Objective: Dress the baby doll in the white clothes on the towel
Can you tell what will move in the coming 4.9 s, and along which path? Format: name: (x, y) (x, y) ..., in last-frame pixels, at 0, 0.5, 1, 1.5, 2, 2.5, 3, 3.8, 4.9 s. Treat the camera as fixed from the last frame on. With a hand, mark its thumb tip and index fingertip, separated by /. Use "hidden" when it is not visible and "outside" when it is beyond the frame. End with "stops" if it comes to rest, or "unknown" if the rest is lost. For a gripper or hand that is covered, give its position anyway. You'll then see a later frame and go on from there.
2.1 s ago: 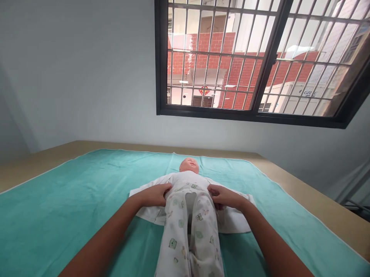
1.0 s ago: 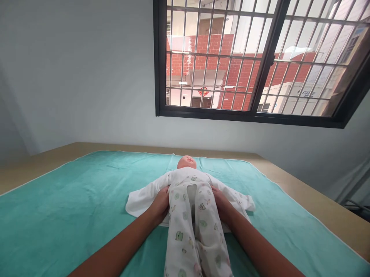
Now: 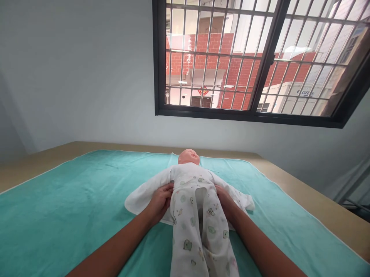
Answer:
white printed baby pants: (200, 225) (201, 223) (203, 229) (199, 227) (197, 223) (198, 223) (195, 214) (196, 220) (208, 242)
left hand: (177, 197)/(182, 184) (185, 193)/(186, 183) (184, 189)/(184, 183) (183, 195)/(186, 189) (174, 189)/(176, 192) (179, 183)/(179, 182) (177, 171)/(175, 173) (186, 198)/(188, 182) outside
right hand: (208, 189)/(204, 185) (208, 195)/(203, 181) (205, 189)/(203, 187) (207, 192)/(205, 191) (208, 186)/(204, 186) (205, 178)/(203, 179) (202, 173)/(204, 175) (202, 189)/(198, 179) (218, 185)/(215, 184)

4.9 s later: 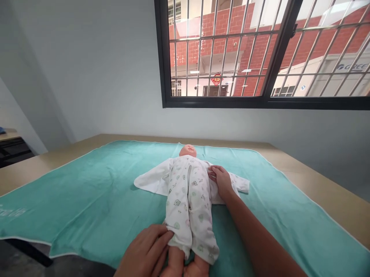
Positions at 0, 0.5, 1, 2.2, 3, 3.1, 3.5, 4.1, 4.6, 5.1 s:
right hand: (213, 169)/(211, 168) (211, 171)/(209, 171) (204, 168)/(203, 173) (225, 172)/(231, 180) (218, 164)/(215, 167) (214, 163)/(211, 165) (197, 177)/(194, 174) (212, 193)/(212, 188) (197, 200)/(189, 198) (196, 180)/(192, 179)

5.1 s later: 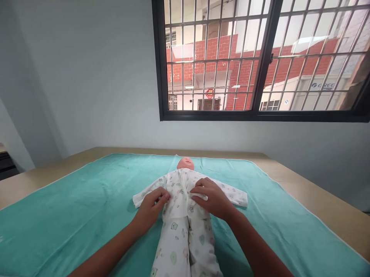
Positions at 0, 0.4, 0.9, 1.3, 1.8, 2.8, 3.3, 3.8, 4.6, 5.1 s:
left hand: (168, 194)/(168, 204) (178, 168)/(181, 169) (182, 169)/(183, 169) (183, 167)/(185, 168) (186, 166)/(187, 166) (186, 167)/(187, 167) (186, 168)/(185, 167) (186, 168)/(185, 165) (184, 168)/(183, 165) (181, 175)/(181, 177)
right hand: (194, 196)/(191, 194) (198, 185)/(193, 184) (191, 170)/(195, 178) (191, 167)/(195, 171) (190, 164)/(192, 170) (187, 169)/(188, 171) (187, 170)/(187, 169) (187, 169)/(187, 169) (187, 165)/(190, 172) (187, 176)/(190, 179)

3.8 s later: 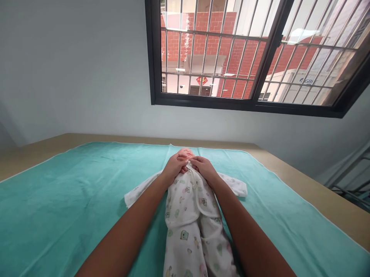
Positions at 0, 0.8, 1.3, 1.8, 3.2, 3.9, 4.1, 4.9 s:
left hand: (190, 161)/(189, 158) (188, 162)/(187, 159) (188, 172)/(187, 173) (193, 169)/(190, 173) (192, 172)/(192, 165) (192, 169)/(192, 165) (193, 169)/(193, 165) (190, 169)/(189, 168)
right hand: (192, 162)/(191, 163) (194, 159)/(197, 166) (194, 171)/(197, 175) (196, 169)/(197, 174) (194, 173)/(196, 172) stops

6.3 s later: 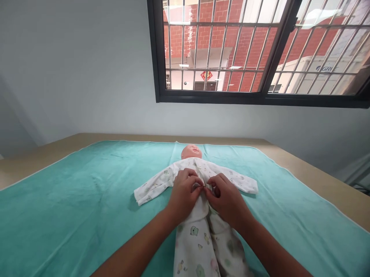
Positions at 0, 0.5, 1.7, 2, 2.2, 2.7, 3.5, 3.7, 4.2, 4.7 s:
left hand: (200, 186)/(204, 187) (202, 183)/(203, 183) (202, 184)/(201, 178) (201, 185)/(202, 178) (201, 184)/(202, 178) (199, 185)/(201, 183) (199, 184)/(200, 187) (199, 184)/(200, 186) (195, 184)/(204, 182) (184, 176)/(191, 172)
right hand: (209, 189)/(209, 190) (210, 185)/(208, 188) (205, 189)/(203, 192) (205, 187)/(204, 186) (206, 187)/(204, 186) (206, 186)/(205, 186) (205, 189)/(205, 190) (204, 189)/(204, 190) (208, 182)/(208, 187) (225, 173)/(223, 175)

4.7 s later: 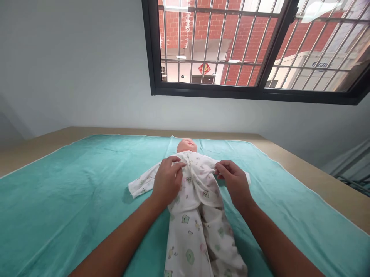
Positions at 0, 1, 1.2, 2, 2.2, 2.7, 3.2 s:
left hand: (179, 168)/(186, 165) (150, 167)/(145, 167) (140, 158)/(137, 154) (132, 168)/(134, 162) (147, 160)/(149, 156) (158, 165)/(158, 161) (178, 213)/(177, 219)
right hand: (220, 165)/(218, 167) (247, 167)/(249, 166) (246, 169)/(250, 162) unknown

